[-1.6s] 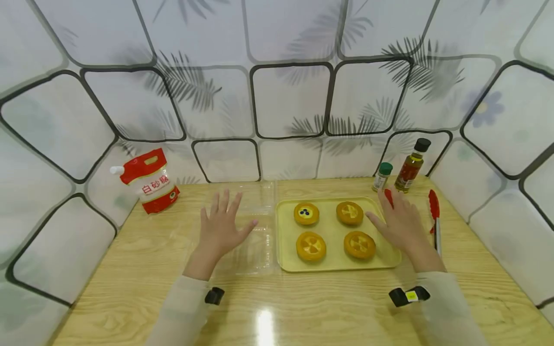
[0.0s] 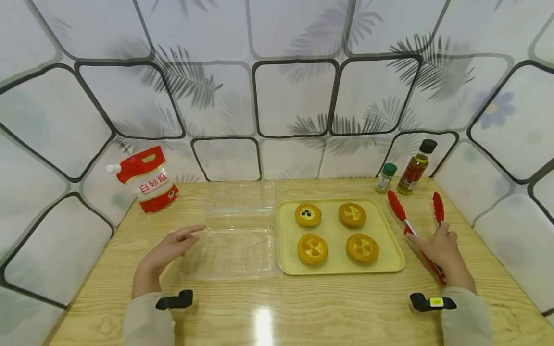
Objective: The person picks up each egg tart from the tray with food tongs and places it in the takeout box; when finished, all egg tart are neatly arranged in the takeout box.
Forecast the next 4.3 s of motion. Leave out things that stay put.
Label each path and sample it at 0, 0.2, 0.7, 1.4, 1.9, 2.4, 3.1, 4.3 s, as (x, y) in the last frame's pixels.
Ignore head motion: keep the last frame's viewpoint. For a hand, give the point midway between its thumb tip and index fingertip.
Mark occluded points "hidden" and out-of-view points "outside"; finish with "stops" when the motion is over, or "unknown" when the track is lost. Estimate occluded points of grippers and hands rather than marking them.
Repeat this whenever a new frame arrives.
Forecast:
red and steel food tongs: (423, 234) (424, 234) (427, 233) (415, 207) (366, 212) (345, 217) (338, 218) (340, 210)
egg tart with blueberries: (308, 215) (308, 215) (308, 215) (308, 215) (308, 215) (308, 215) (308, 215) (311, 201)
right hand: (426, 229) (425, 229) (425, 234) (413, 211) (370, 214) (350, 219) (342, 221) (349, 214)

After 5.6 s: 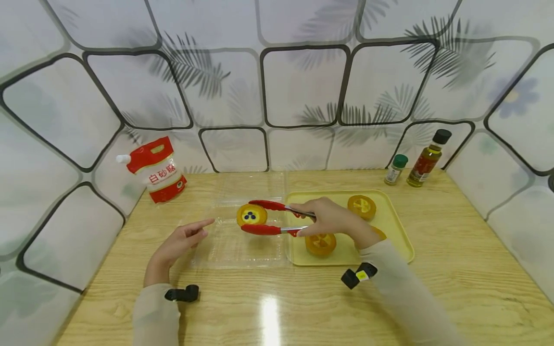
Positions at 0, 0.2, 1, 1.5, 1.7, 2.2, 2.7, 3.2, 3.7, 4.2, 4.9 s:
red and steel food tongs: (287, 220) (276, 223) (264, 226) (261, 228) (261, 229) (261, 225) (269, 221) (300, 214) (348, 210) (382, 210) (394, 213)
egg tart with blueberries: (251, 216) (240, 221) (232, 225) stops
right hand: (292, 221) (280, 223) (265, 226) (263, 228) (263, 229) (264, 225) (273, 221) (305, 215) (353, 213) (388, 212) (401, 216)

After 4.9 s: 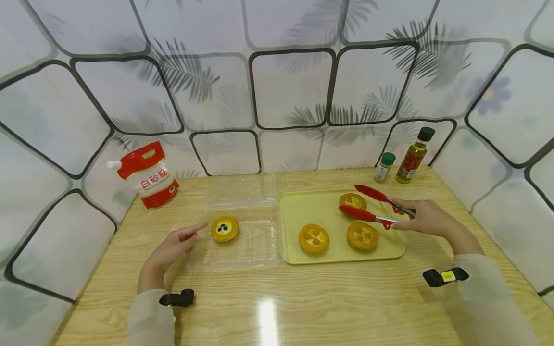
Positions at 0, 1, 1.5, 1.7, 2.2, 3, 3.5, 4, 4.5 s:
red and steel food tongs: (383, 210) (384, 213) (383, 211) (379, 207) (354, 208) (297, 224) (284, 225) stops
egg tart with yellow fruit pieces: (352, 203) (353, 203) (351, 200) (347, 195) (318, 198) (261, 221) (253, 225) stops
right hand: (390, 212) (390, 216) (389, 214) (385, 209) (361, 210) (303, 226) (288, 224) stops

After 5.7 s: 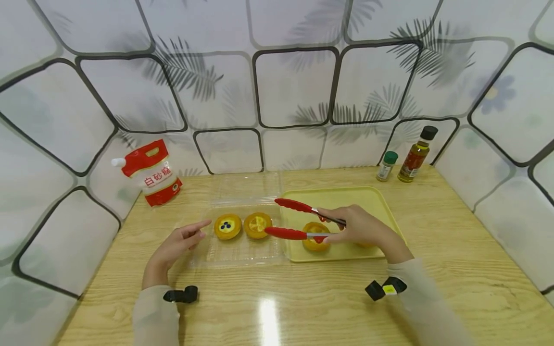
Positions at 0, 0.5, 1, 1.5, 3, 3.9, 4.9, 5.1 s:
red and steel food tongs: (315, 224) (342, 234) (348, 243) (351, 241) (348, 243) (341, 226) (277, 233) (268, 236)
egg tart with yellow fruit pieces: (316, 237) (316, 237) (316, 237) (316, 237) (317, 236) (308, 218) (244, 233) (236, 239)
right hand: (318, 225) (347, 237) (355, 246) (356, 245) (352, 247) (347, 231) (282, 234) (274, 236)

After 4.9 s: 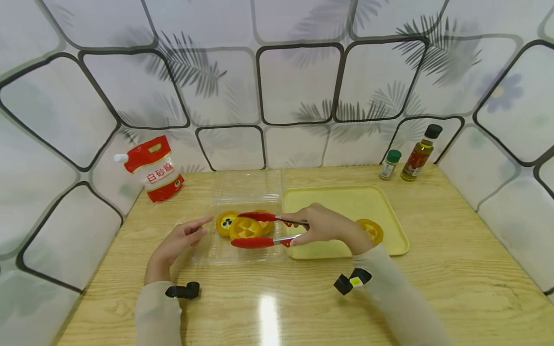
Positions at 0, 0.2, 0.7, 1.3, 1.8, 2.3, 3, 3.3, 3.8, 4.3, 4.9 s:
red and steel food tongs: (280, 231) (271, 233) (263, 237) (261, 235) (266, 233) (291, 226) (350, 229) (373, 233) (398, 242) (403, 247) (402, 246)
egg tart with yellow fruit pieces: (246, 231) (238, 236) (232, 241) stops
right hand: (285, 232) (276, 234) (268, 236) (267, 234) (272, 232) (296, 228) (356, 232) (379, 237) (403, 245) (410, 251) (409, 252)

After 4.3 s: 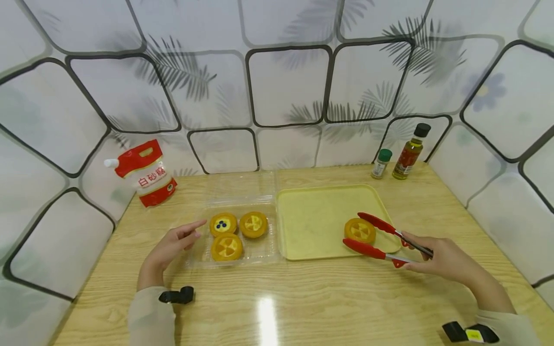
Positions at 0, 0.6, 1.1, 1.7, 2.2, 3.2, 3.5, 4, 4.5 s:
red and steel food tongs: (395, 245) (393, 244) (390, 243) (359, 235) (325, 232) (289, 232) stops
egg tart with yellow fruit pieces: (359, 232) (360, 231) (356, 229) (324, 225) (286, 227) (259, 240) stops
right hand: (401, 248) (400, 249) (396, 248) (364, 239) (331, 235) (295, 230) stops

